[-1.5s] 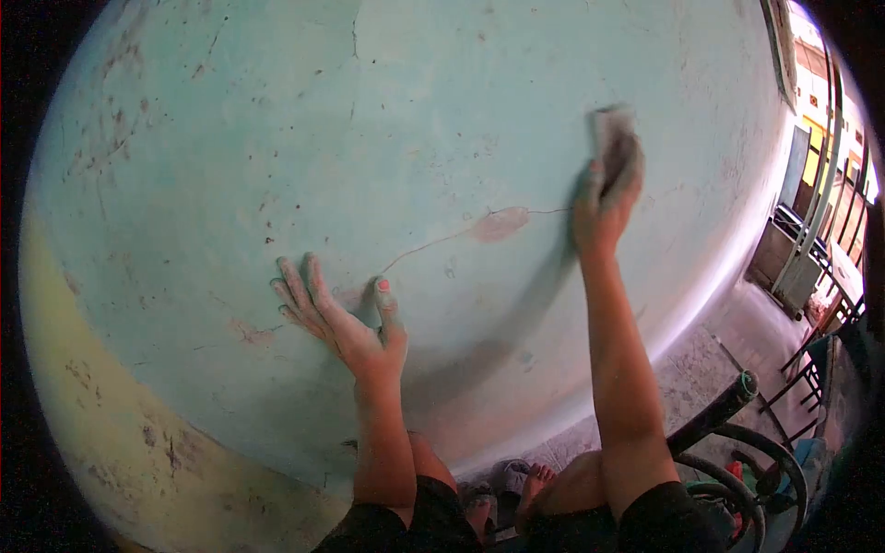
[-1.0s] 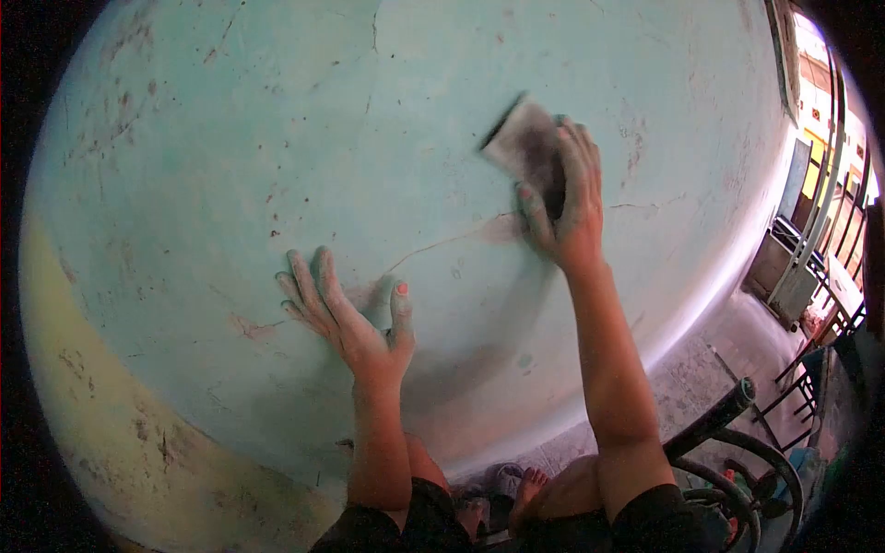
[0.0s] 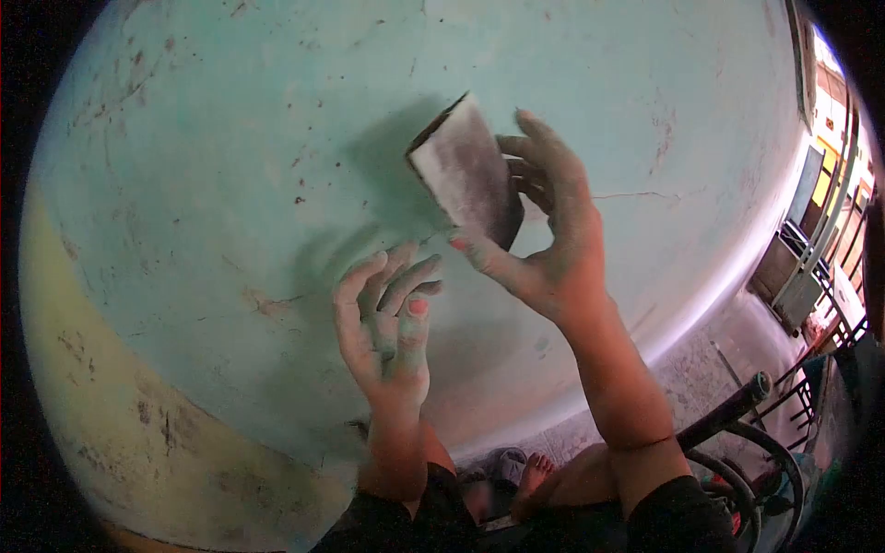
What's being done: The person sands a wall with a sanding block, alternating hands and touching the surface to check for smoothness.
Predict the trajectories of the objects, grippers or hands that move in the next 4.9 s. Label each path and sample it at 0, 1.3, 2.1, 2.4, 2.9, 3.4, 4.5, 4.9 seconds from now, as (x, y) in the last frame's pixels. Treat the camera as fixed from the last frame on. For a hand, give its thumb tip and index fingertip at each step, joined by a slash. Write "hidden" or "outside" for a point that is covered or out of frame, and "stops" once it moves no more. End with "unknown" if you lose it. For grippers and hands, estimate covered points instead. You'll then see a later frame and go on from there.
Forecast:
folded gray-brown sandpaper: (466, 173) (417, 245) (424, 257) (424, 256) (441, 239) (441, 235) (435, 245) (443, 253)
left hand: (420, 303)/(373, 253) (369, 274)/(332, 258) (393, 272)/(351, 248) (389, 275)/(354, 251) (373, 275)/(350, 247) (371, 277)/(354, 252) (317, 317)/(294, 290) (328, 325)/(304, 297)
right hand: (456, 243)/(524, 116) (431, 316)/(419, 184) (452, 321)/(383, 256) (452, 320)/(385, 252) (456, 305)/(402, 223) (460, 294)/(400, 218) (445, 310)/(400, 235) (445, 315)/(413, 225)

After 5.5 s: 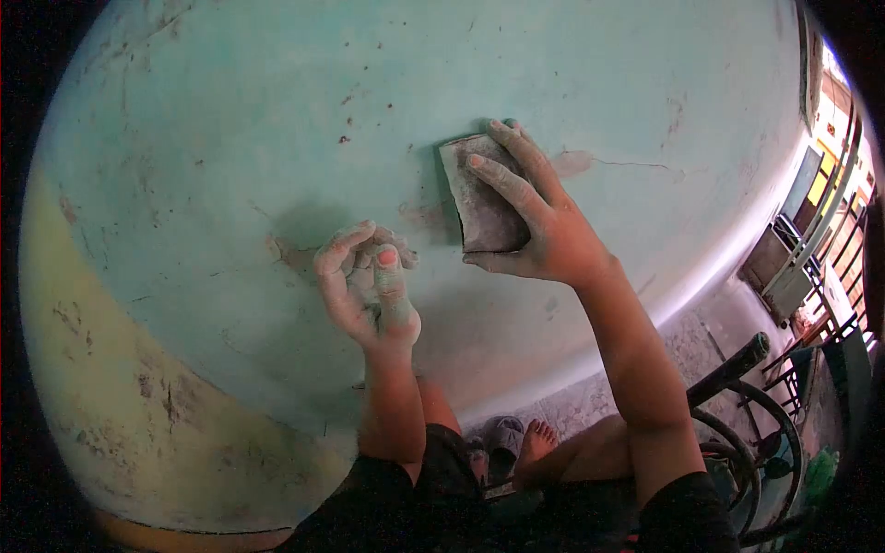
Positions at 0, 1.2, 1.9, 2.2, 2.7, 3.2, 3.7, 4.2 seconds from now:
folded gray-brown sandpaper: (485, 194) (503, 89) (515, 172) (521, 166) (497, 174) (552, 139) (576, 133) (490, 196)
left hand: (387, 253)/(360, 224) (342, 245)/(312, 226) (335, 244)/(296, 225) (330, 255)/(299, 234) (418, 222)/(376, 193) (455, 229)/(406, 170) (463, 231)/(405, 170) (458, 259)/(423, 217)
right hand: (482, 254)/(468, 161) (455, 141)/(511, 42) (490, 213)/(518, 131) (481, 218)/(513, 137) (475, 221)/(495, 137) (513, 183)/(560, 101) (531, 179)/(587, 100) (473, 283)/(496, 185)

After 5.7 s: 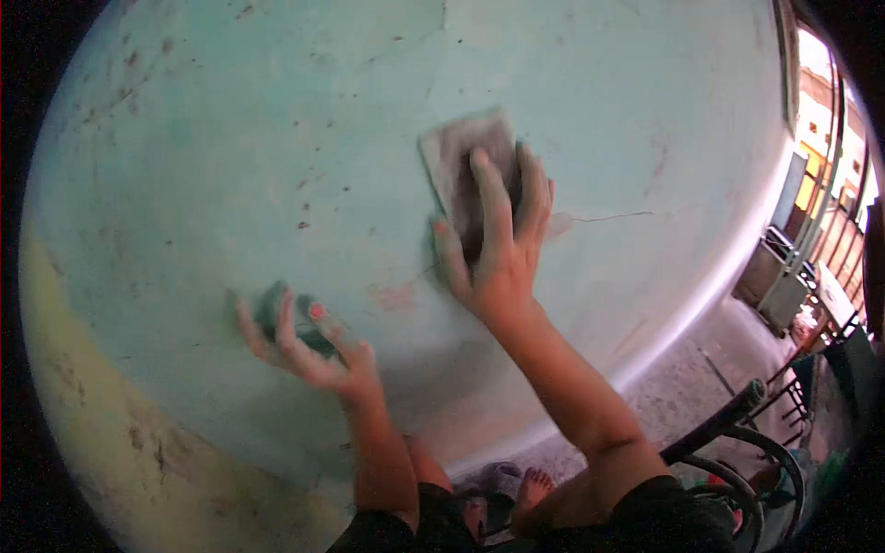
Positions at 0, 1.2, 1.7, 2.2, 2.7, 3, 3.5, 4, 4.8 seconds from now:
folded gray-brown sandpaper: (473, 180) (502, 166) (486, 102) (522, 76) (528, 146) (555, 135) (550, 162) (545, 168) (588, 149)
left hand: (322, 318)/(290, 292) (321, 331)/(289, 300) (323, 316)/(294, 288) (323, 288)/(291, 255) (377, 317)/(324, 280) (421, 283)/(330, 242) (454, 280)/(374, 225) (462, 297)/(394, 234) (454, 303)/(400, 239)
right hand: (448, 218)/(485, 158) (471, 195)/(538, 142) (453, 131)/(514, 66) (492, 88)/(549, 35) (510, 174)/(565, 125) (524, 162)/(582, 112) (528, 182)/(578, 133) (518, 190)/(572, 142) (563, 194)/(623, 133)

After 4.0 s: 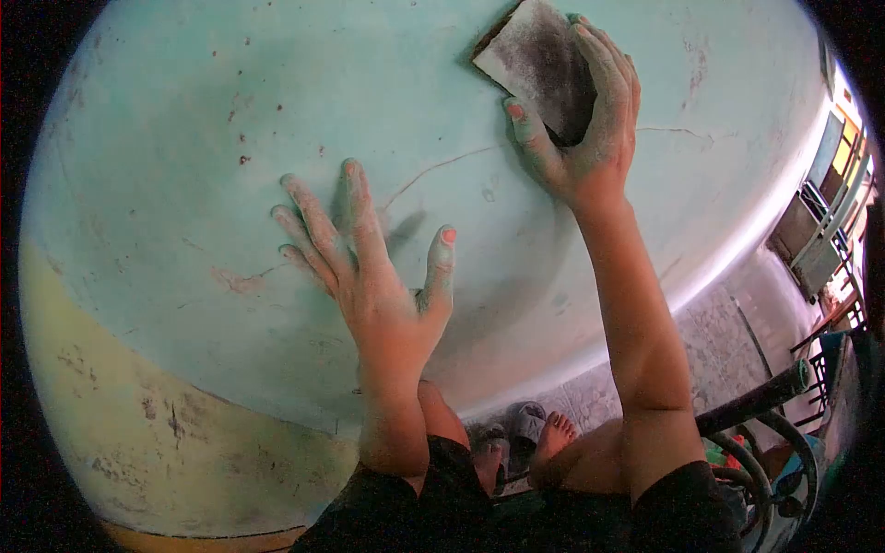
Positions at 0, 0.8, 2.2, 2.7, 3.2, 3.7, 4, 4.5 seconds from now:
folded gray-brown sandpaper: (543, 68) (592, 33) (698, 52) (463, 90) (516, 40) (487, 56) (472, 66) (500, 69)
right hand: (512, 98)/(575, 33) (560, 90)/(642, 17) (773, 73)/outside (473, 133)/(475, 84) (525, 109)/(522, 39) (521, 160)/(487, 67) (507, 159)/(482, 64) (482, 146)/(511, 32)

